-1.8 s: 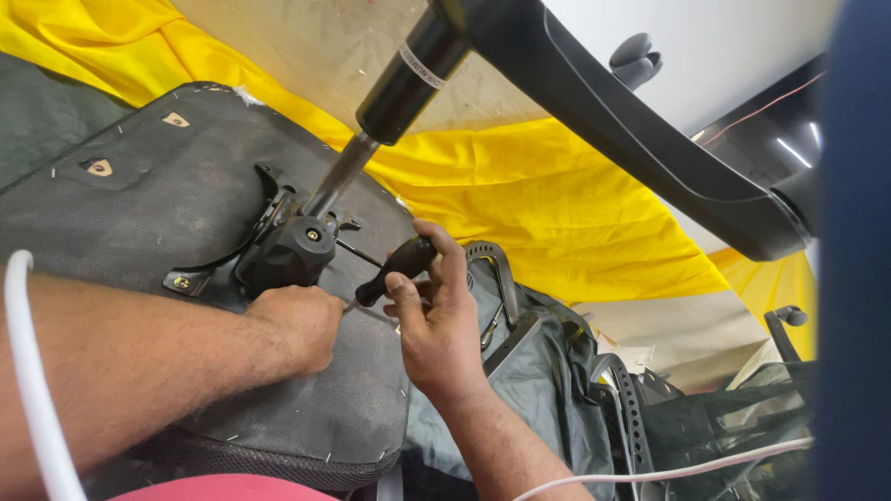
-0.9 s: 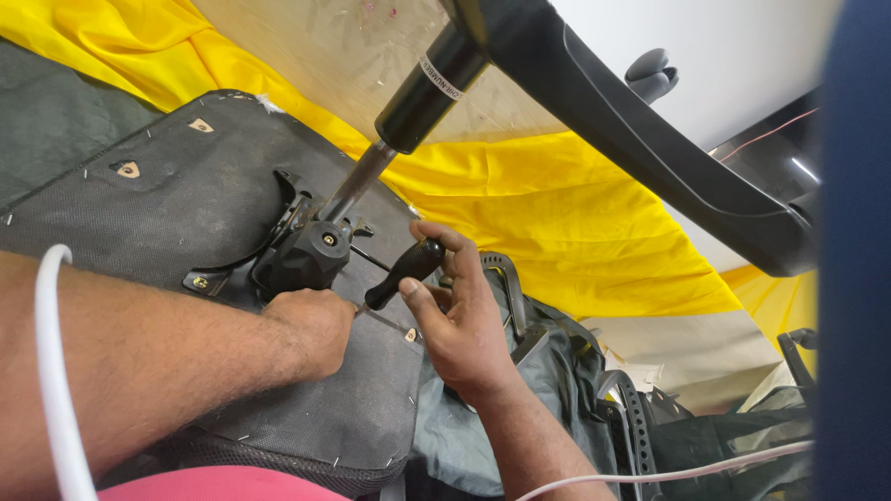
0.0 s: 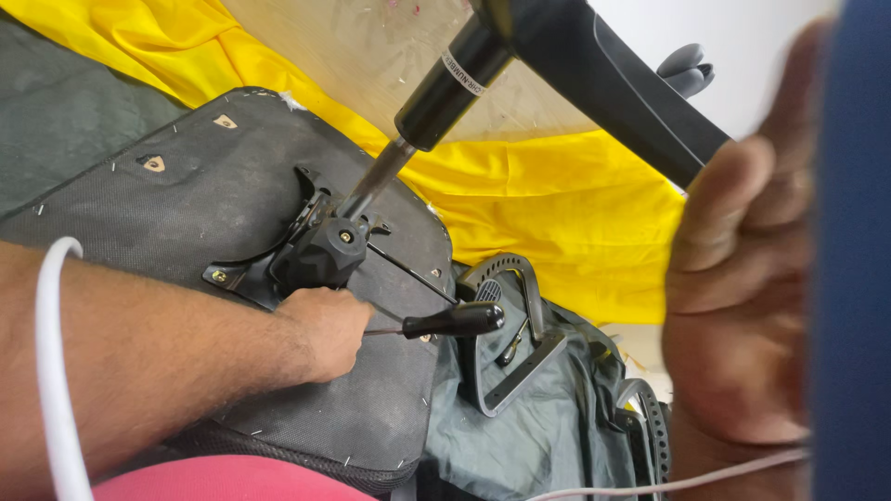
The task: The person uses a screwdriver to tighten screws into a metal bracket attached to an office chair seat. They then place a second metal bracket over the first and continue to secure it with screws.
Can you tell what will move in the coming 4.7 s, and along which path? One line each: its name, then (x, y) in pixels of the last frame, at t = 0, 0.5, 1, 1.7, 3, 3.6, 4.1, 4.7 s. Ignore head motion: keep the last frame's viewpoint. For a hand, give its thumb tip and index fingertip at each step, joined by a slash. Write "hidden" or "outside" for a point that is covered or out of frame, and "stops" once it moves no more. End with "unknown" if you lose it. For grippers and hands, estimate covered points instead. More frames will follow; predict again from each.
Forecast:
black-handled screwdriver: (434, 324) (436, 299) (460, 325) (448, 307) (436, 282) (506, 280) (405, 305) (378, 338)
black office chair seat with bracket and wheeled base: (285, 271) (285, 271) (285, 271) (285, 271) (285, 271) (285, 271) (311, 282) (268, 238)
black tension knob: (331, 250) (331, 250) (331, 250) (331, 250) (331, 250) (331, 250) (353, 272) (338, 238)
left hand: (340, 345)/(348, 332) (348, 332)/(352, 327) (376, 348)/(376, 340) (372, 341)/(369, 330) (364, 333)/(359, 317) (358, 325)/(350, 311) (344, 292)/(342, 245) (332, 268)/(356, 211)
right hand: outside/(860, 114) (476, 292)/(463, 254) (403, 274)/(398, 245) outside (442, 295)/(475, 246) (513, 266)/(560, 232) (404, 265)/(431, 244) (349, 293)/(371, 264)

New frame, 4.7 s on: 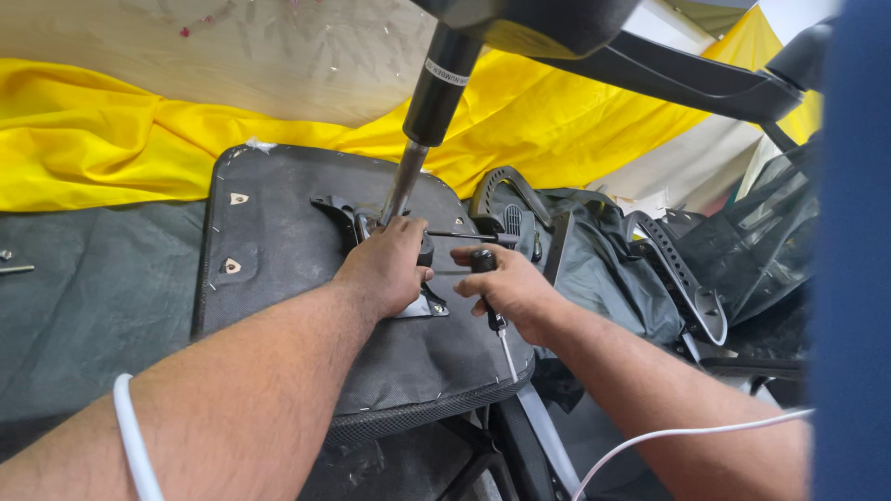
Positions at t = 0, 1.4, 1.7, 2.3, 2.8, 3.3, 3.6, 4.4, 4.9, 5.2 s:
black-handled screwdriver: (494, 306) (481, 335) (486, 340) (484, 342) (491, 347) (485, 353) (484, 351) (480, 342) (476, 359) (481, 358)
black office chair seat with bracket and wheeled base: (365, 278) (372, 298) (374, 301) (374, 292) (386, 308) (376, 306) (376, 309) (387, 307) (381, 304) (388, 308)
black tension knob: (422, 250) (442, 241) (445, 242) (455, 233) (451, 245) (449, 238) (445, 244) (440, 233) (443, 237) (449, 239)
left hand: (428, 275)/(419, 224) (456, 254)/(439, 226) (456, 247)/(437, 224) (466, 246)/(459, 224) (466, 268)/(464, 234) (455, 234)/(442, 223) (461, 273)/(458, 235) (462, 247)/(455, 216) (456, 252)/(449, 237) (462, 251)/(449, 234)
right hand: (458, 285)/(454, 257) (435, 300)/(428, 285) (435, 307)/(427, 292) (433, 293)/(426, 284) (425, 303)/(422, 285) (434, 279)/(417, 276) (415, 302)/(414, 284) (412, 297)/(422, 277) (423, 293)/(422, 279) (422, 305)/(419, 277)

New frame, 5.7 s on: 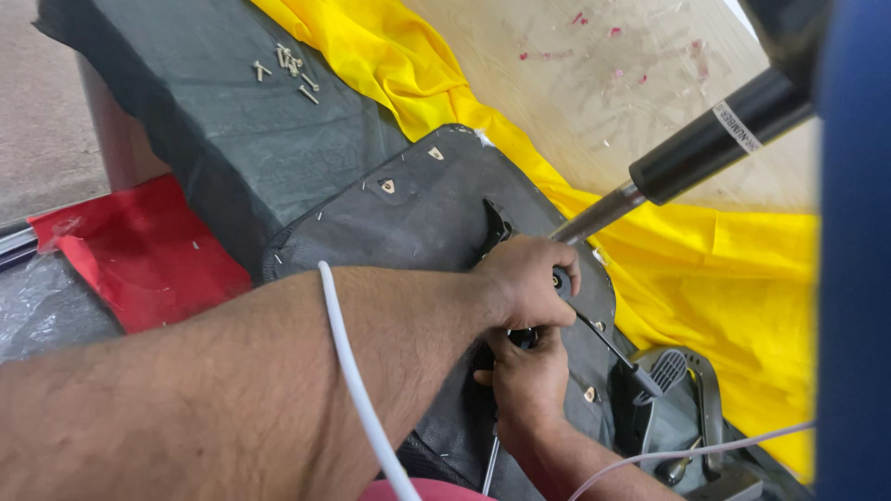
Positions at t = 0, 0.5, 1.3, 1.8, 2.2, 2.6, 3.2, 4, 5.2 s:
black-handled screwdriver: (497, 424) (494, 425) (494, 437) (496, 449) (523, 410) (523, 415) (463, 413) (486, 487) (601, 428)
black office chair seat with bracket and wheeled base: (462, 299) (459, 312) (459, 317) (462, 300) (477, 292) (495, 298) (490, 294) (503, 362) (539, 351)
black tension knob: (555, 284) (548, 292) (554, 294) (565, 297) (550, 289) (552, 320) (552, 320) (576, 383) (602, 318)
left hand: (563, 316)/(564, 289) (557, 338)/(576, 288) (564, 323)/(560, 290) (577, 307)/(575, 285) (575, 320)/(570, 280) (551, 265)/(552, 225) (623, 292)/(622, 275) (666, 325)/(663, 295) (658, 251)/(631, 231)
right hand: (491, 326)/(509, 314) (477, 322)/(496, 323) (485, 333)/(506, 320) (491, 338)/(510, 312) (513, 339)/(519, 327) (540, 345)/(556, 335) (508, 320)/(508, 341) (543, 383)/(533, 398) (621, 340)/(612, 335)

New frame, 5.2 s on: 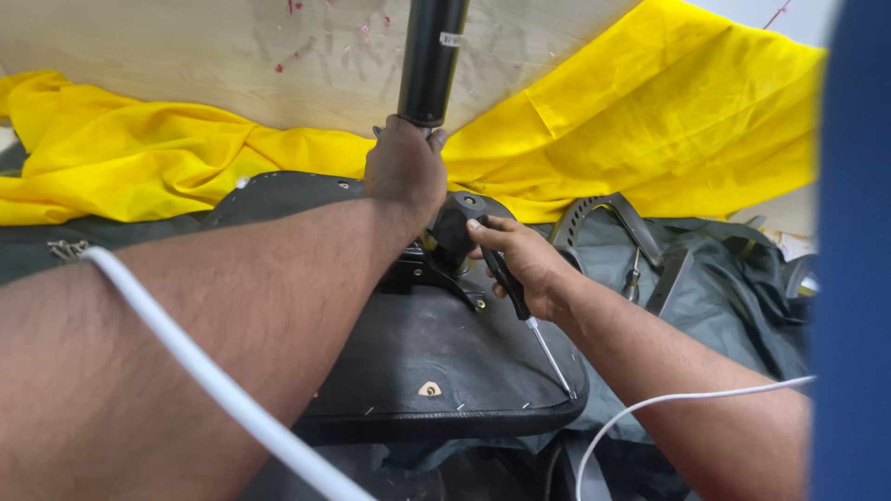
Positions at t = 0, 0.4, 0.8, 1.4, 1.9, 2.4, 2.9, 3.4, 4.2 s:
black-handled screwdriver: (518, 299) (514, 327) (376, 294) (296, 300) (293, 296) (353, 281) (392, 224) (399, 222) (362, 198)
black office chair seat with bracket and wheeled base: (411, 292) (387, 276) (370, 263) (300, 258) stops
silver screw: outside outside outside outside (10, 307) outside outside (199, 257) (231, 252)
left hand: (445, 137)/(417, 137) (445, 149)/(416, 138) (377, 205)/(378, 185) (43, 306)/(30, 287) (75, 307)/(75, 304) (57, 311)/(50, 307) (101, 276)/(86, 277) (306, 270)/(323, 260) (311, 286)/(316, 278)
right hand: (474, 227)/(478, 224) (438, 274)/(467, 262) (361, 312)/(363, 289) (255, 314)/(302, 309) (248, 308)/(296, 304) (316, 269)/(332, 232) (396, 188)/(431, 167) (372, 231)/(393, 218) (343, 204)/(358, 180)

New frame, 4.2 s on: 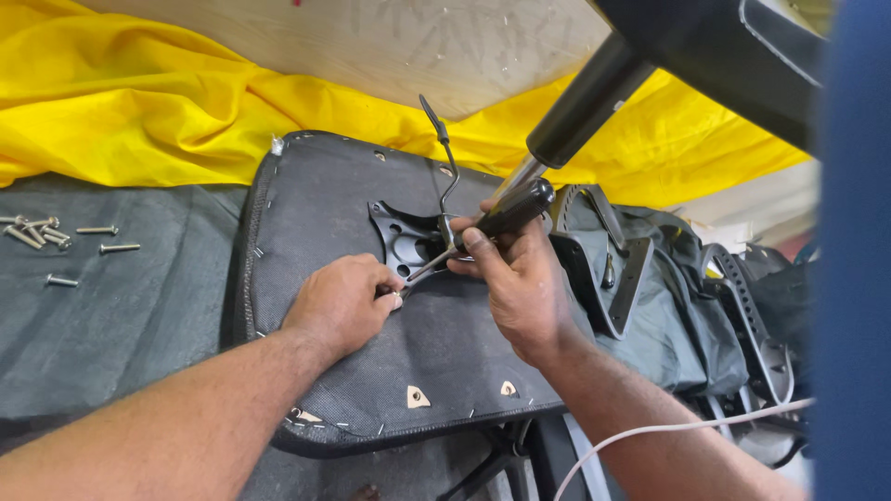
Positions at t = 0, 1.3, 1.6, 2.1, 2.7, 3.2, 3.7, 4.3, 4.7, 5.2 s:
black-handled screwdriver: (490, 227) (467, 214) (467, 222) (468, 219) (456, 211) (459, 202) (462, 206) (455, 209) (441, 206) (453, 210)
silver screw: (395, 292) (380, 293) (379, 291) (383, 288) (380, 285) stops
right hand: (472, 231)/(482, 203) (434, 227)/(459, 207) (435, 241)/(452, 213) (435, 238)/(438, 218) (419, 243)/(429, 214) (423, 230)/(441, 205) (420, 234)/(433, 213) (428, 239)/(434, 199) (406, 237)/(418, 215) (420, 227)/(434, 200)

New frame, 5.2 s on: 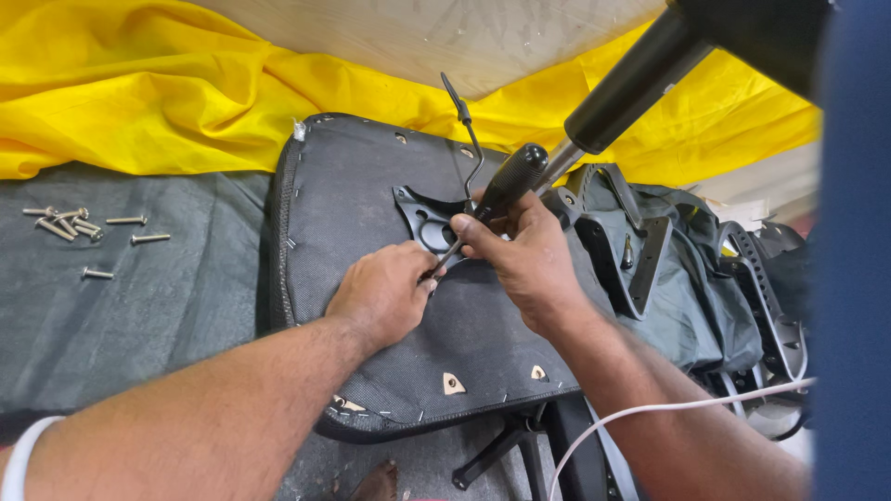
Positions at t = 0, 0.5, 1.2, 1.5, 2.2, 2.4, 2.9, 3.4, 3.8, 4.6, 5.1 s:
black-handled screwdriver: (493, 203) (500, 199) (495, 204) (492, 203) (472, 195) (474, 210) (491, 205) (492, 200) (478, 202) (480, 207) (483, 199)
right hand: (461, 221)/(472, 193) (474, 218)/(479, 194) (471, 222)/(473, 192) (468, 222)/(476, 188) (458, 229)/(462, 203) (444, 238)/(459, 216) (461, 219)/(462, 201) (459, 222)/(465, 198) (452, 230)/(460, 214) (456, 239)/(454, 189) (468, 226)/(470, 185)

